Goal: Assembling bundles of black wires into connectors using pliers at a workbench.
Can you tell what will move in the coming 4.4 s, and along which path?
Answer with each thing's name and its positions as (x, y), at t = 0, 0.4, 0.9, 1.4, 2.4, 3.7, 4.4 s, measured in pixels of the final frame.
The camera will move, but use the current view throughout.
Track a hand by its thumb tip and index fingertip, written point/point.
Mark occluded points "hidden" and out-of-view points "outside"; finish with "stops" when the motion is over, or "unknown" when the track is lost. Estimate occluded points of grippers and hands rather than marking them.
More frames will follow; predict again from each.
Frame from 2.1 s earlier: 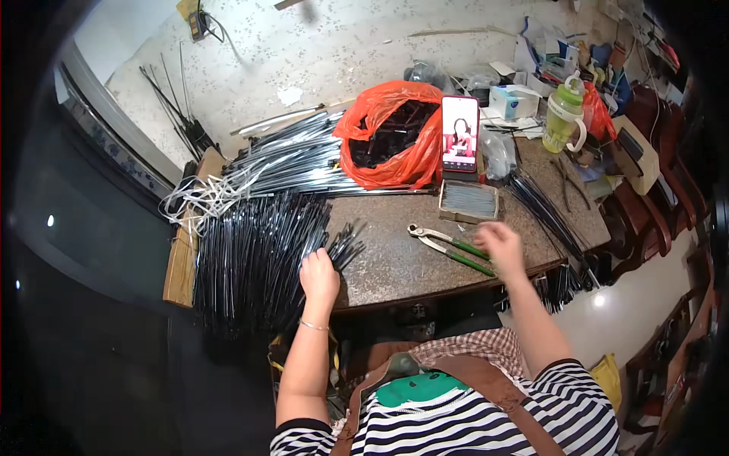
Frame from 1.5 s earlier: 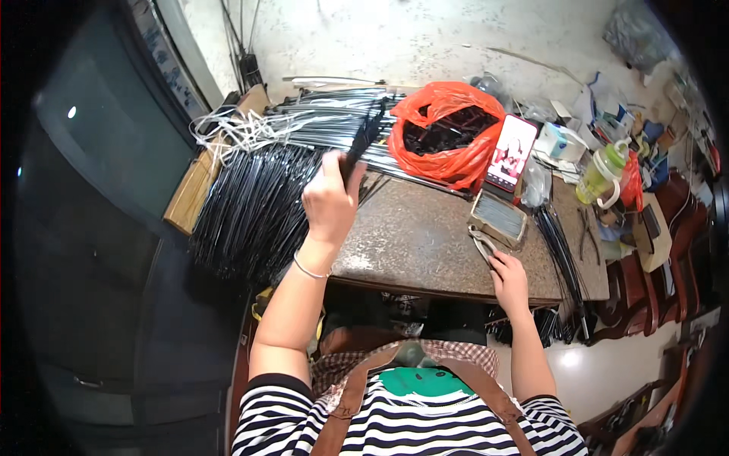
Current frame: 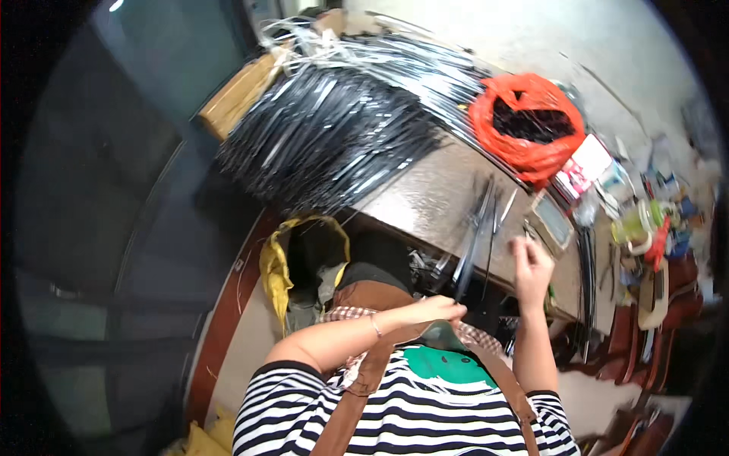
bundle of black wire ribs: (475, 239) (533, 236) (562, 216) (562, 203) (564, 267) (536, 193) (547, 195)
left hand: (474, 315)/(463, 336) (499, 350)/(491, 348) (571, 236)/(562, 248) (584, 249)/(579, 262) (550, 338)/(558, 332) (540, 220)/(550, 213) (548, 210)/(551, 208)
right hand: (525, 251)/(520, 255) (538, 303)/(524, 316) (526, 332)/(514, 333) (597, 256)/(615, 209) (574, 229)/(564, 226) (524, 244)/(529, 254) (579, 215)/(580, 215)

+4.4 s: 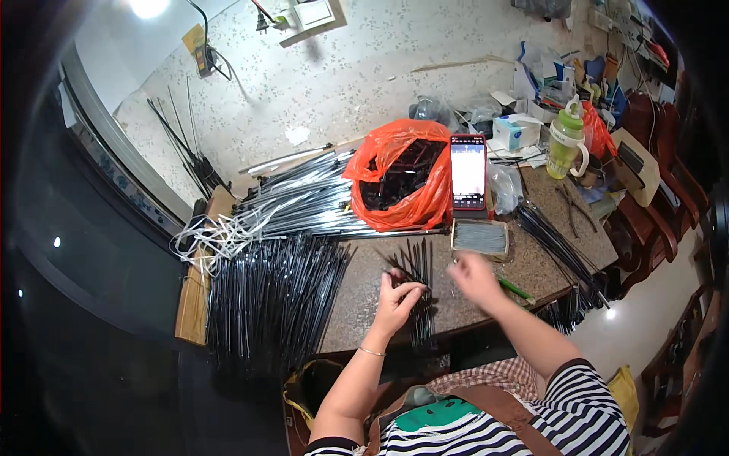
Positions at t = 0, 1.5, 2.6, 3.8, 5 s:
bundle of black wire ribs: (418, 291) (413, 314) (393, 304) stops
thin silver tie wire: hidden hidden (454, 244) (410, 287) (409, 290)
left hand: (426, 302)/(429, 296) (433, 316)/(436, 306) (415, 297)/(420, 291) (421, 307)/(425, 301) (422, 310)/(425, 305)
right hand: (458, 280)/(465, 273) (391, 298)/(386, 255) (464, 252)/(463, 248) (432, 305)/(422, 292) (431, 307)/(420, 295)

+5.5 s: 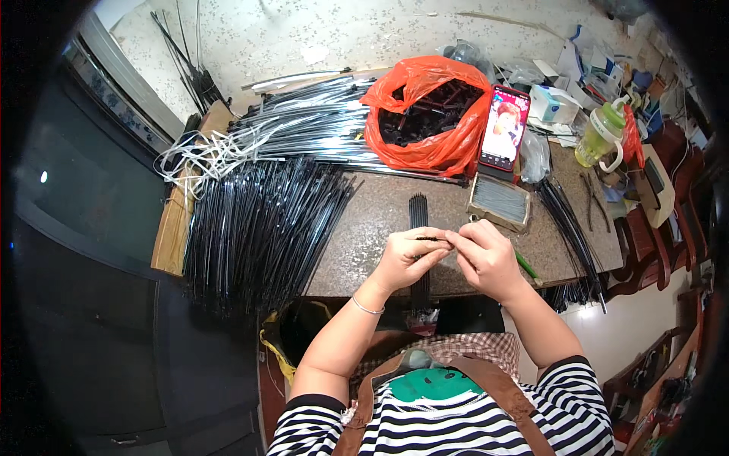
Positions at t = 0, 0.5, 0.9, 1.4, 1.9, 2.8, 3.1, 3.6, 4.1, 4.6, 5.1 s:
bundle of black wire ribs: (419, 253) (417, 254) (417, 254) (414, 261) (410, 260) (410, 271) (414, 269) (437, 266) (444, 280) (452, 318) (418, 321)
thin silver tie wire: (445, 238) (443, 238) (440, 240) (452, 253) (448, 252) (431, 260) (423, 254) (449, 311) (475, 339) (464, 357) (408, 386)
left hand: (451, 266)/(457, 260) (450, 267)/(456, 261) (448, 269)/(454, 263) (447, 273)/(452, 268) (445, 275)/(453, 268) (443, 285)/(448, 280) (436, 287)/(438, 276) (456, 298)/(465, 289) (467, 360)/(500, 332) (462, 363)/(472, 317) (436, 343)/(448, 313)
right hand: (467, 265)/(460, 247) (467, 266)/(457, 248) (467, 264)/(452, 246) (472, 265)/(454, 257) (471, 267)/(458, 251) (454, 281)/(443, 267) (443, 276)/(431, 261) (533, 169)/(545, 141) (444, 275)/(429, 250) (518, 224)/(518, 218) (488, 267)/(481, 260)

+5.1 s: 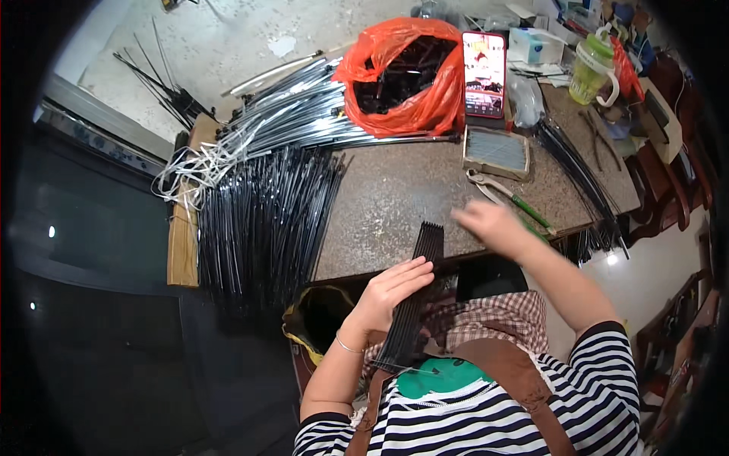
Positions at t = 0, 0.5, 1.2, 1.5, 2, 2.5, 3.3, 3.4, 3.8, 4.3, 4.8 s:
bundle of black wire ribs: (411, 299) (413, 298) (416, 296) (416, 300) (401, 314) (420, 185) (505, 69) (519, 70) (584, 95) (612, 84) (601, 168)
metal shaft with black connector: hidden hidden hidden hidden hidden hidden hidden hidden (323, 52) (380, 20) (568, 54)
thin silver tie wire: (408, 368) (407, 368) (405, 366) (405, 370) (379, 341) hidden hidden hidden hidden hidden hidden
thin silver tie wire: (454, 210) (473, 211) (459, 224) (454, 229) (441, 204) (415, 155) (492, 64) (508, 62) (578, 84) (588, 65) (581, 91)
right hand: (483, 230)/(474, 223) (479, 245)/(476, 237) (499, 247)/(490, 237) (493, 255)/(482, 245) (470, 278)/(463, 274) (526, 98)/(526, 66) (508, 88)/(468, 76) (517, 91)/(479, 68) (586, 123)/(565, 84) (627, 107)/(596, 77) (624, 143)/(587, 82)

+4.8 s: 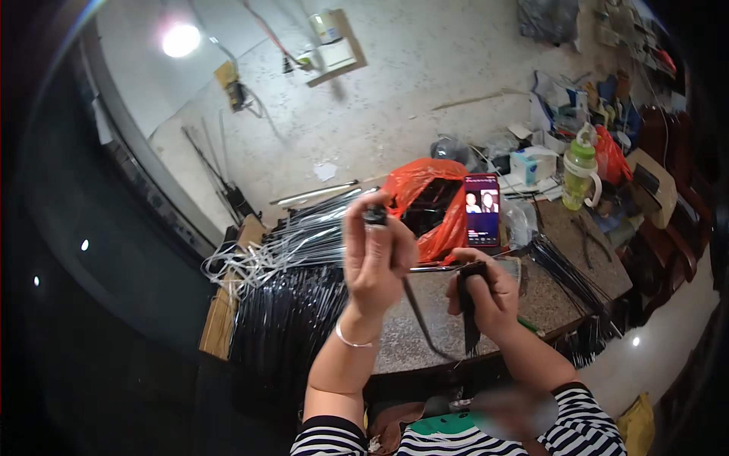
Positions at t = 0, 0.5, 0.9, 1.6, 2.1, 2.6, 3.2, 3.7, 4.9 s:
bundle of black wire ribs: (469, 299) (418, 390) (409, 393) (378, 372) (378, 356) (386, 332) (378, 378) (386, 376) (333, 384)
green-handled pliers: (523, 321) (523, 321) (523, 321) (523, 321) (523, 321) (523, 321) (523, 321) (523, 321) (438, 357)
metal shaft with black connector: (406, 291) (391, 403) (390, 409) (361, 372) (364, 343) (375, 316) (376, 375) (385, 373) (333, 382)
thin silver tie wire: (461, 268) (400, 365) (394, 368) (385, 335) (388, 308) (392, 278) (393, 351) (395, 372) (346, 379)
left hand: (385, 242)/(390, 203) (387, 380)/(381, 342) (393, 393)/(379, 362) (351, 391)/(381, 337) (349, 338)/(380, 308) (362, 334)/(359, 287) (408, 398)/(383, 343) (414, 381)/(402, 383) (358, 385)/(347, 385)
right hand: (484, 284)/(468, 261) (425, 371)/(415, 338) (411, 380)/(406, 347) (400, 361)/(391, 319) (396, 339)/(386, 299) (403, 316)/(397, 279) (395, 393)/(391, 377) (404, 390)/(406, 380) (444, 416)/(439, 407)

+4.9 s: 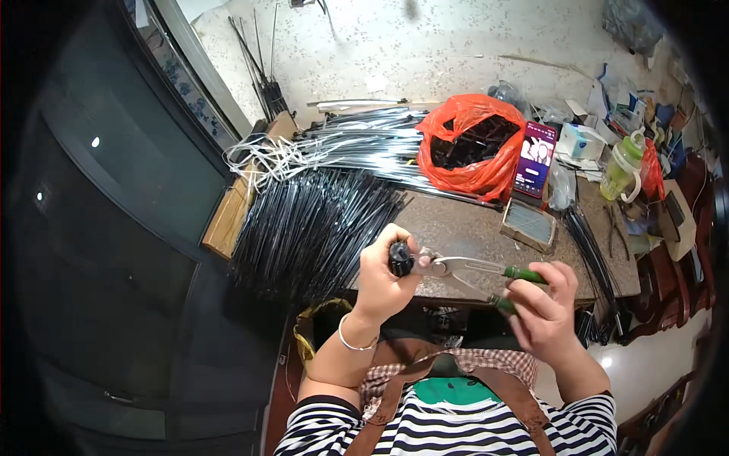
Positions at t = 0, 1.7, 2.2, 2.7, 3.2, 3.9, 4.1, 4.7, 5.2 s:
bundle of black wire ribs: (401, 263) (382, 274) (375, 282) (405, 265) (440, 241) (449, 207) (496, 178) (517, 224) (510, 205)
green-handled pliers: (478, 279) (429, 310) (430, 314) (469, 258) (536, 231) (561, 213) (561, 213) hidden hidden
metal shaft with black connector: (401, 261) (382, 270) (374, 277) (405, 261) (439, 239) (448, 208) (504, 179) (534, 200) (517, 161)
left hand: (430, 270)/(420, 266) (432, 300)/(408, 272) (433, 291)/(411, 271) (451, 270)/(432, 233) (471, 251)/(462, 224) (375, 170)/(376, 161) (409, 175)/(413, 183) (532, 233)/(536, 210) (520, 192)/(518, 177)
right hand: (521, 327)/(523, 312) (457, 355)/(440, 323) (449, 357)/(443, 350) (490, 308)/(494, 292) (540, 267)/(549, 254) (554, 215)/(554, 200) (531, 227)/(523, 218) (524, 246)/(520, 227) (528, 201)/(527, 198)

